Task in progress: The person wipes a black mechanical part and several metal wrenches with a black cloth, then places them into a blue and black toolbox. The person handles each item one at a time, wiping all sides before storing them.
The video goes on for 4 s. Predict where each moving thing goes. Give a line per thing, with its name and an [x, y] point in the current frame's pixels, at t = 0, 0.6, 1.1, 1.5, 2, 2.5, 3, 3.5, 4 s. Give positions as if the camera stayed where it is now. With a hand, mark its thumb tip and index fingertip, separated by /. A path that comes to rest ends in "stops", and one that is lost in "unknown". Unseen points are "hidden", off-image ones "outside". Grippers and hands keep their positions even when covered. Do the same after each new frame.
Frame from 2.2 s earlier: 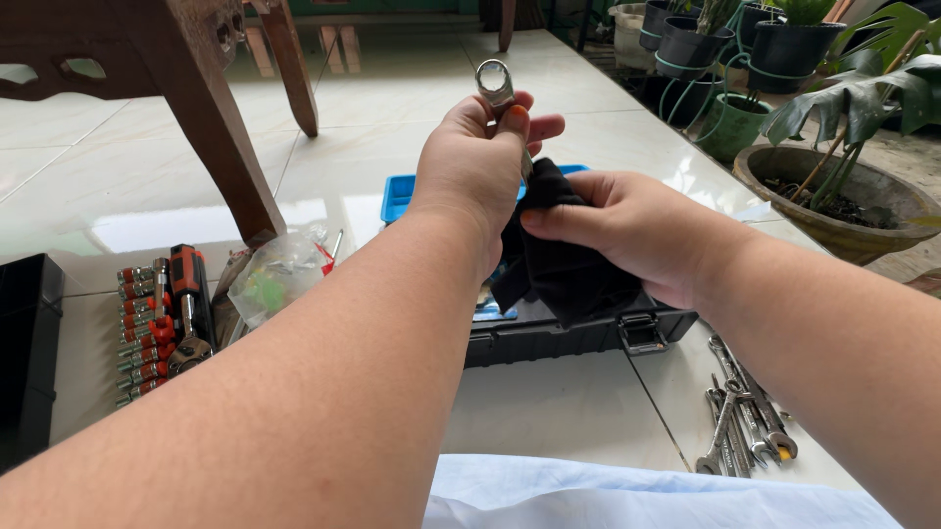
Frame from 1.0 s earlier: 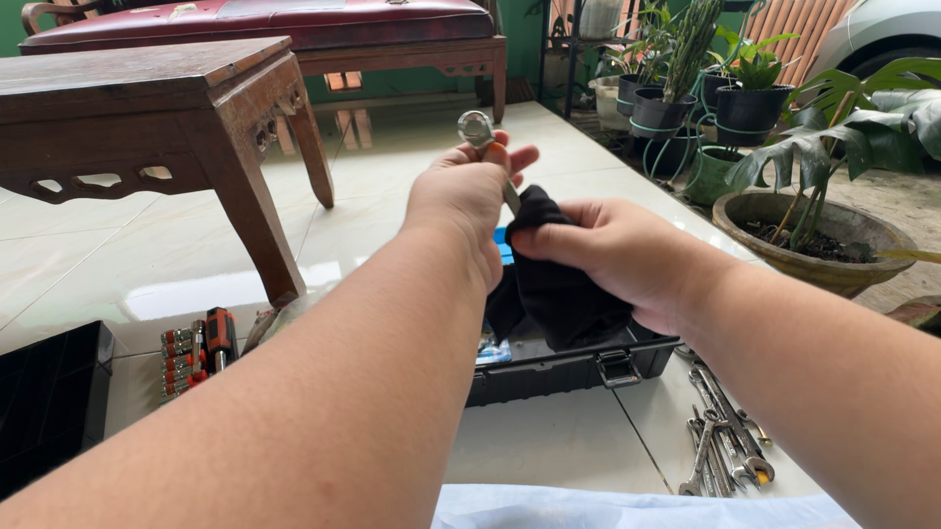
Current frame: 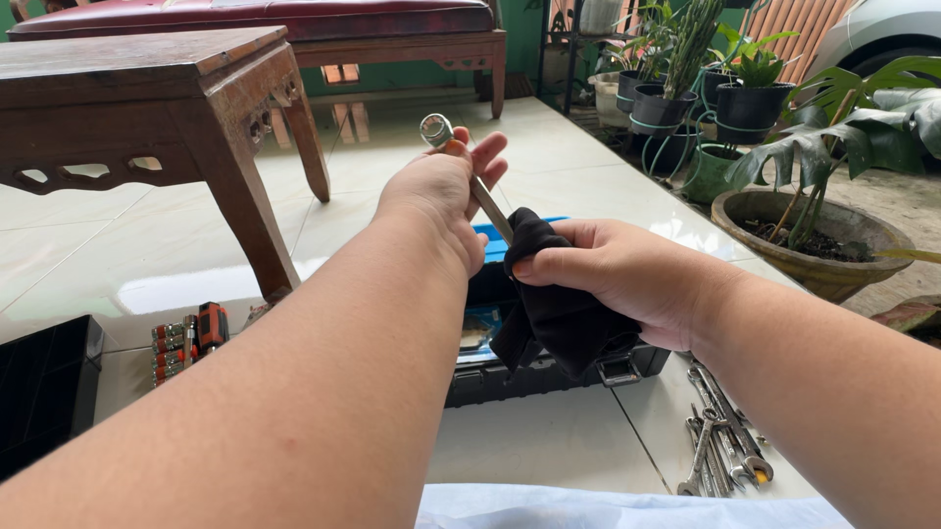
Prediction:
black cloth: [559, 312] [533, 261] [578, 238] [634, 231] [621, 243] [622, 259] [594, 289] [591, 281] [602, 251]
double-ended ring wrench: [490, 206] [472, 187] [506, 210] [567, 248] [593, 242] [591, 253] [598, 247] [588, 245] [590, 252]
left hand: [455, 154]/[472, 142] [494, 194]/[516, 197] [511, 187]/[530, 193] [575, 253]/[575, 264] [590, 251]/[589, 254] [584, 279]/[593, 259] [570, 258]/[574, 282] [574, 264]/[576, 284] [582, 275]/[574, 289]
right hand: [516, 264]/[503, 268] [512, 276]/[528, 259] [583, 173]/[565, 203] [628, 166]/[616, 192] [615, 165]/[594, 201] [622, 182]/[602, 215] [593, 208]/[592, 235] [584, 210]/[581, 235] [603, 186]/[601, 212]

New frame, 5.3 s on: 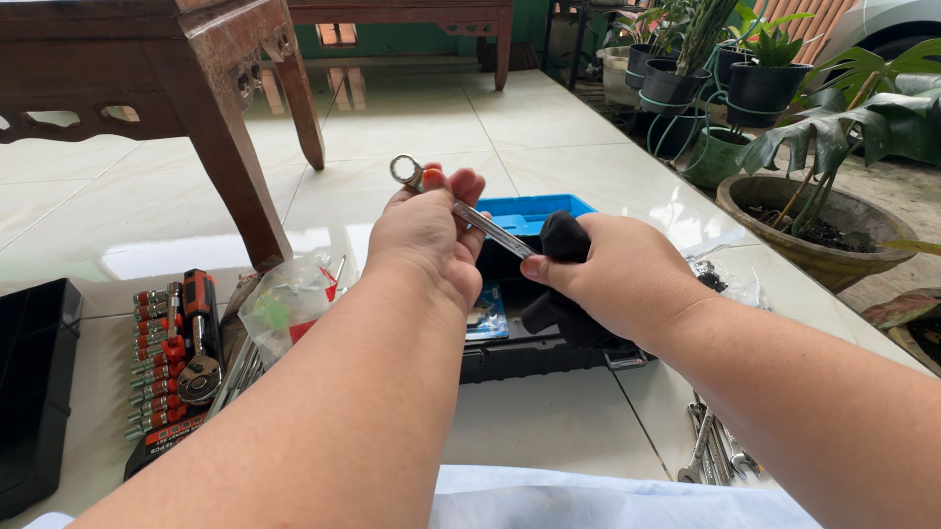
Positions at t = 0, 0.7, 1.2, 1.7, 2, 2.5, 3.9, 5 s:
black cloth: [563, 279] [593, 240] [619, 232] [579, 223] [582, 226] [594, 233] [567, 303] [566, 312]
double-ended ring wrench: [493, 231] [554, 221] [526, 256] [538, 230] [536, 229] [511, 295] [537, 279] [515, 252]
left hand: [447, 195]/[442, 174] [576, 221]/[570, 244] [566, 206]/[571, 232] [544, 239]/[542, 245] [539, 234]/[545, 239] [570, 203]/[576, 233] [508, 198]/[517, 216] [491, 194]/[493, 199]
right hand: [515, 266]/[550, 271] [558, 186]/[553, 193] [603, 149]/[592, 173] [572, 220]/[582, 201] [574, 212]/[588, 189] [566, 167]/[566, 190] [496, 248]/[526, 278] [514, 283]/[524, 292]

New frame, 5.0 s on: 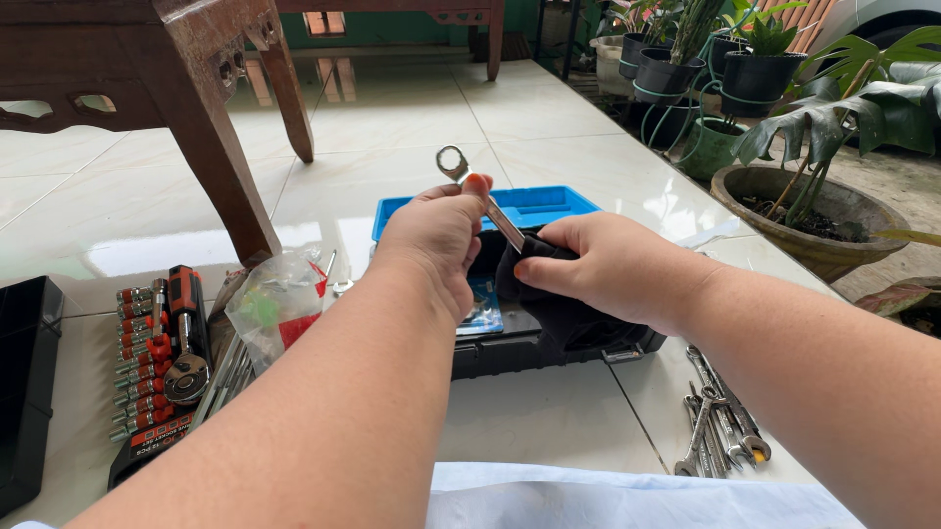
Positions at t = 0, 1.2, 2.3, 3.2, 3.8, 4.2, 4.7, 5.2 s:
black cloth: [566, 301] [565, 309] [573, 300] [579, 340] [561, 305] [562, 295] [563, 301] [565, 283]
double-ended ring wrench: [515, 240] [517, 223] [558, 291] [515, 254] [502, 227] [461, 186] [486, 184] [498, 219]
left hand: [490, 179]/[492, 184] [484, 153]/[496, 163] [510, 179]/[537, 194] [467, 158]/[489, 160] [465, 128]/[481, 127] [455, 149]/[462, 129] [456, 140]/[465, 138] [487, 179]/[499, 178]
right hand: [514, 271]/[524, 280] [530, 279]/[576, 290] [510, 253]/[522, 270] [514, 301]/[525, 309] [508, 264]/[509, 269] [516, 258]/[522, 254] [555, 211]/[540, 248] [518, 235]/[528, 230]

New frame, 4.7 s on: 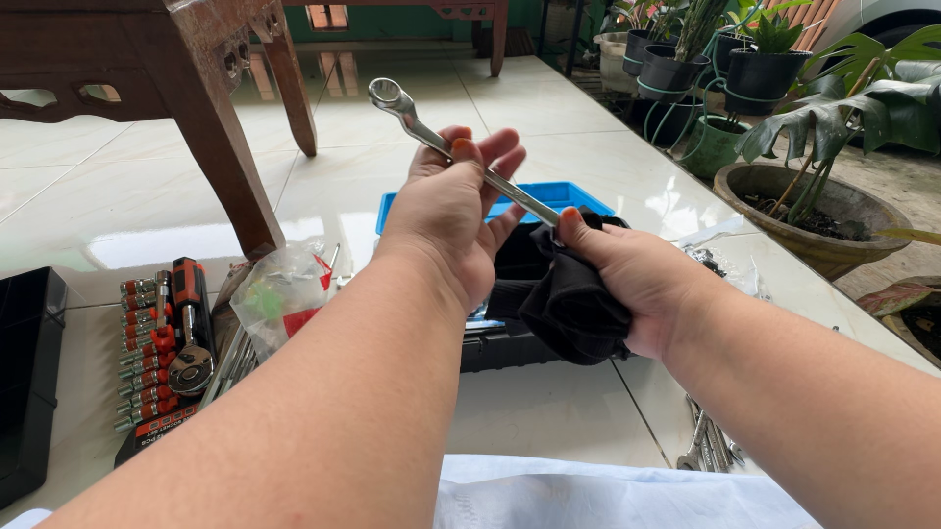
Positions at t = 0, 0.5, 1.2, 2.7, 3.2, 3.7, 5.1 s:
black cloth: [566, 298] [569, 281] [618, 261] [602, 299] [581, 286] [536, 292] [577, 222]
double-ended ring wrench: [493, 179] [504, 214] [548, 237] [512, 319] stops
large combination wrench: [350, 300] [350, 300] [350, 300] [350, 300] [347, 311] [344, 321] [566, 199]
left hand: [461, 136]/[470, 134] [492, 175]/[504, 175] [527, 258]/[533, 264] [474, 333]/[491, 331] [403, 255]/[410, 243] [333, 327]/[331, 323] [558, 218]/[564, 237]
right hand: [559, 208]/[543, 246] [522, 232]/[532, 228] [605, 199]/[597, 208] [572, 253]/[577, 268] [554, 243]/[558, 258] [501, 246]/[511, 259] [594, 160]/[572, 181]

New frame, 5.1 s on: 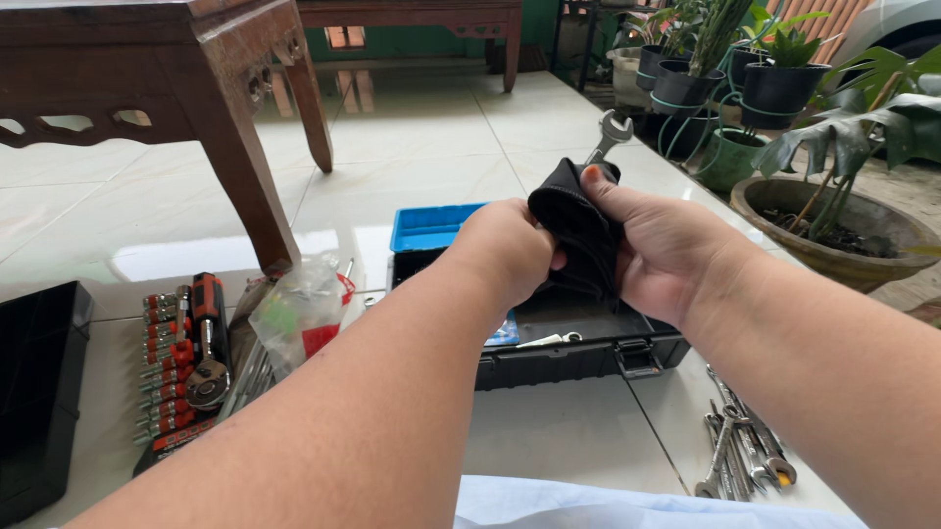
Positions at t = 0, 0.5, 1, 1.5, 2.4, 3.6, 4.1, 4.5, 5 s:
black cloth: [578, 228] [621, 236] [610, 224] [623, 246] [552, 275] [571, 265] [582, 282] [591, 310] [566, 293]
large combination wrench: [566, 206] [586, 220] [574, 216] [572, 218] [503, 233] [509, 219] [532, 220] [538, 262] [556, 267]
left hand: [559, 224]/[565, 244] [567, 233]/[568, 262] [555, 211]/[562, 245] [532, 222]/[529, 259] [504, 198]/[520, 220] [489, 195]/[509, 207] [534, 193]/[545, 216] [484, 196]/[497, 210] [509, 180]/[516, 191]
right hand: [594, 165]/[573, 187] [627, 179]/[613, 193] [620, 159]/[613, 176] [632, 175]/[623, 195] [537, 245]/[533, 236] [575, 220]/[572, 215] [544, 235]/[549, 239] [550, 288]/[554, 280] [534, 264]/[543, 261]

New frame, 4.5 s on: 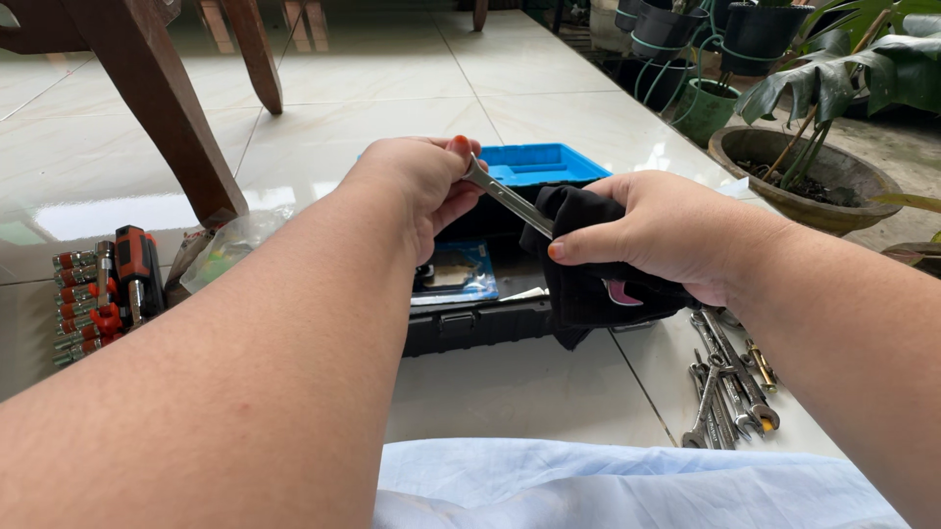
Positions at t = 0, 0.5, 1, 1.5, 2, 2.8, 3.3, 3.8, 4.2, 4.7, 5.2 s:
black cloth: [595, 272] [568, 253] [548, 244] [557, 239] [571, 253] [669, 215] [648, 176] [675, 218] [609, 196] [607, 254] [628, 253]
large combination wrench: [537, 219] [557, 224] [552, 223] [565, 224] [574, 238] [585, 190] [572, 173] [558, 147] [589, 167] [526, 142] [574, 154]
left hand: [475, 142]/[490, 159] [505, 121]/[513, 136] [520, 95]/[516, 113] [537, 101]/[535, 118] [549, 123]/[543, 137] [524, 187]/[533, 186] [552, 182]/[577, 201] [549, 162]/[570, 192] [576, 174]/[593, 207] [529, 138]/[530, 190] [562, 166]/[592, 195]
right hand: [551, 248]/[553, 239] [534, 221]/[541, 218] [523, 197]/[521, 200] [528, 175]/[526, 194] [531, 206]/[542, 214] [677, 146]/[676, 160] [731, 111]/[670, 112] [703, 138]/[671, 153] [628, 145]/[611, 160] [601, 193]/[592, 208] [661, 123]/[637, 139]

